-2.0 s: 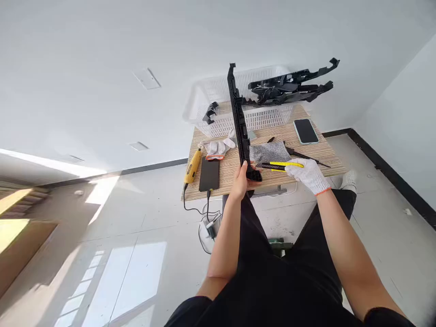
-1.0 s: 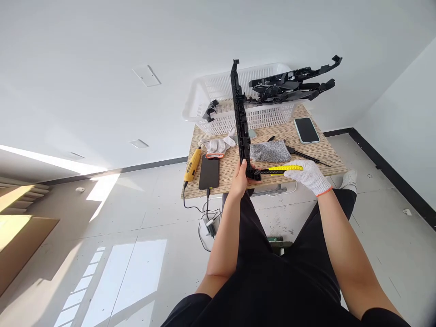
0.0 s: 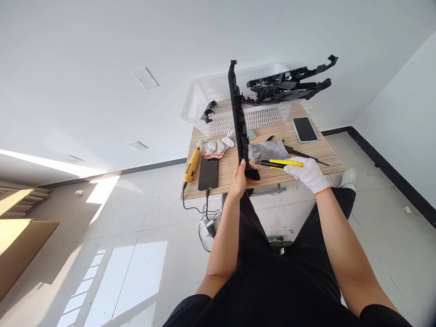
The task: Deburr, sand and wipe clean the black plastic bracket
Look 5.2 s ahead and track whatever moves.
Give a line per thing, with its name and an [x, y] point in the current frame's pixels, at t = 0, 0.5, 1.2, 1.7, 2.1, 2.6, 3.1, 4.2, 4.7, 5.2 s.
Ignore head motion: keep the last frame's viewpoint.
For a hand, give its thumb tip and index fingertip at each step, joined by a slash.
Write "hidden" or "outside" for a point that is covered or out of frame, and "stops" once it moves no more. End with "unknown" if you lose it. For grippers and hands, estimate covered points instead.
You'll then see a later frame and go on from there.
yellow and black utility knife: [279, 163] [278, 169] [278, 169] [278, 169] [278, 169] [277, 168] [278, 167] [272, 171] [278, 162] [279, 163]
left hand: [245, 159]/[250, 160] [246, 158]/[247, 161] [248, 169]/[242, 160] [248, 172]/[245, 161] [248, 171]/[249, 157] [250, 166]/[249, 160] [247, 160]/[247, 159] [246, 158]/[246, 159] [251, 165]/[251, 164] [246, 156]/[253, 163]

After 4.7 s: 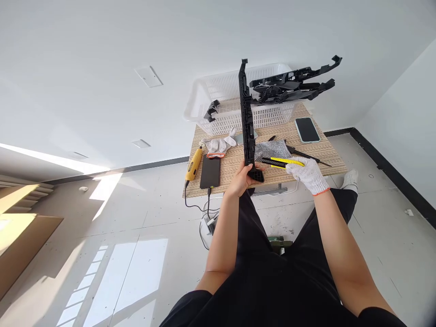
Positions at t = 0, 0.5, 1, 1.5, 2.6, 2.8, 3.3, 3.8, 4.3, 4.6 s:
long black plastic bracket: [247, 121] [249, 123] [255, 125] [255, 125] [252, 126] stops
yellow and black utility knife: [280, 162] [280, 162] [280, 163] [274, 159] [269, 162] [269, 162] [272, 158] [271, 158] [268, 165] [270, 158]
left hand: [253, 164]/[253, 163] [248, 156]/[254, 162] [252, 163]/[253, 162] [245, 156]/[253, 163] [259, 172]/[255, 169] stops
right hand: [284, 165]/[283, 164] [284, 166]/[283, 164] [283, 165]/[283, 164] [277, 164]/[278, 162] [272, 166]/[274, 163] [273, 166]/[274, 162] [274, 165]/[275, 161] [273, 166]/[273, 160] [271, 168]/[272, 163] [272, 165]/[273, 160]

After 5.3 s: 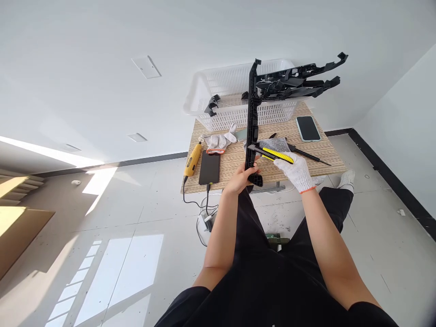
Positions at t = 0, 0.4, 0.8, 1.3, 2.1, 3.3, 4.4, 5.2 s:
long black plastic bracket: [252, 123] [253, 123] [252, 123] [252, 123] [249, 122] [244, 121] [253, 127] [249, 132]
yellow and black utility knife: [271, 153] [268, 158] [268, 159] [267, 160] [272, 154] [273, 164] [279, 156] [280, 155]
left hand: [260, 167]/[255, 165] [259, 167]/[255, 166] [259, 166]/[256, 165] [258, 167]/[255, 165] [252, 169]/[253, 160] [243, 155]/[252, 154] [255, 162]/[259, 162] [251, 158]/[256, 159]
right hand: [273, 162]/[274, 158] [270, 164]/[272, 161] [270, 165]/[272, 162] [270, 166]/[271, 162] [273, 163]/[275, 159] [275, 171]/[276, 165] [280, 163]/[282, 160] [283, 162]/[284, 159]

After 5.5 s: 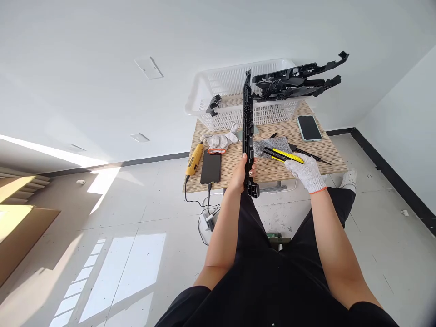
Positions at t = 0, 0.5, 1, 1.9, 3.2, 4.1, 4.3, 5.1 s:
yellow and black utility knife: [281, 154] [276, 159] [274, 163] [273, 163] [275, 161] [275, 160] [277, 158] [278, 156]
left hand: [248, 152]/[257, 161] [249, 156]/[256, 160] [257, 163]/[256, 166] [260, 163]/[258, 165] [262, 165]/[259, 165] [262, 165]/[259, 165] [261, 165]/[259, 164] [250, 154]/[259, 162]
right hand: [284, 161]/[285, 158] [278, 166]/[279, 160] [277, 168]/[278, 162] [277, 167]/[278, 162] [278, 166]/[279, 161] [278, 167]/[279, 161] [279, 165]/[280, 159] [281, 163]/[282, 160]

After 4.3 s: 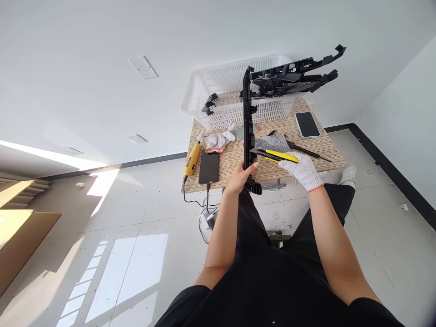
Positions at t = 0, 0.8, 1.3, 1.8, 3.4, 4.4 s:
long black plastic bracket: [248, 129] [246, 139] [243, 140] [249, 140] [252, 142] [252, 142]
left hand: [260, 163]/[257, 162] [248, 152]/[257, 160] [247, 151]/[254, 157] [245, 152]/[258, 157] [262, 167]/[260, 162] [263, 167]/[260, 162]

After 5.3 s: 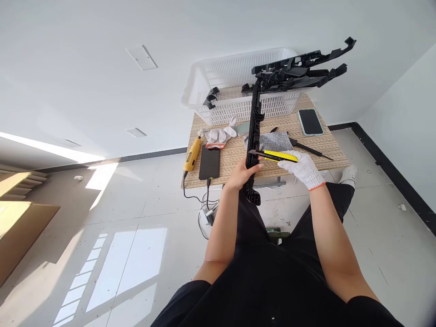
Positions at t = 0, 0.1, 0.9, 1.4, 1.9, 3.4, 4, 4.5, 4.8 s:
long black plastic bracket: [253, 139] [253, 139] [253, 139] [253, 139] [253, 139] [251, 150] [248, 152] [237, 147] [248, 152]
yellow and black utility knife: [273, 155] [277, 151] [273, 157] [274, 155] [276, 151] [279, 148] stops
left hand: [264, 165]/[262, 159] [264, 164]/[262, 159] [264, 164]/[262, 159] [264, 163]/[262, 159] [263, 163]/[262, 159] [253, 153]/[257, 155] [250, 151]/[256, 156] [232, 145]/[245, 162] [246, 148]/[254, 155]

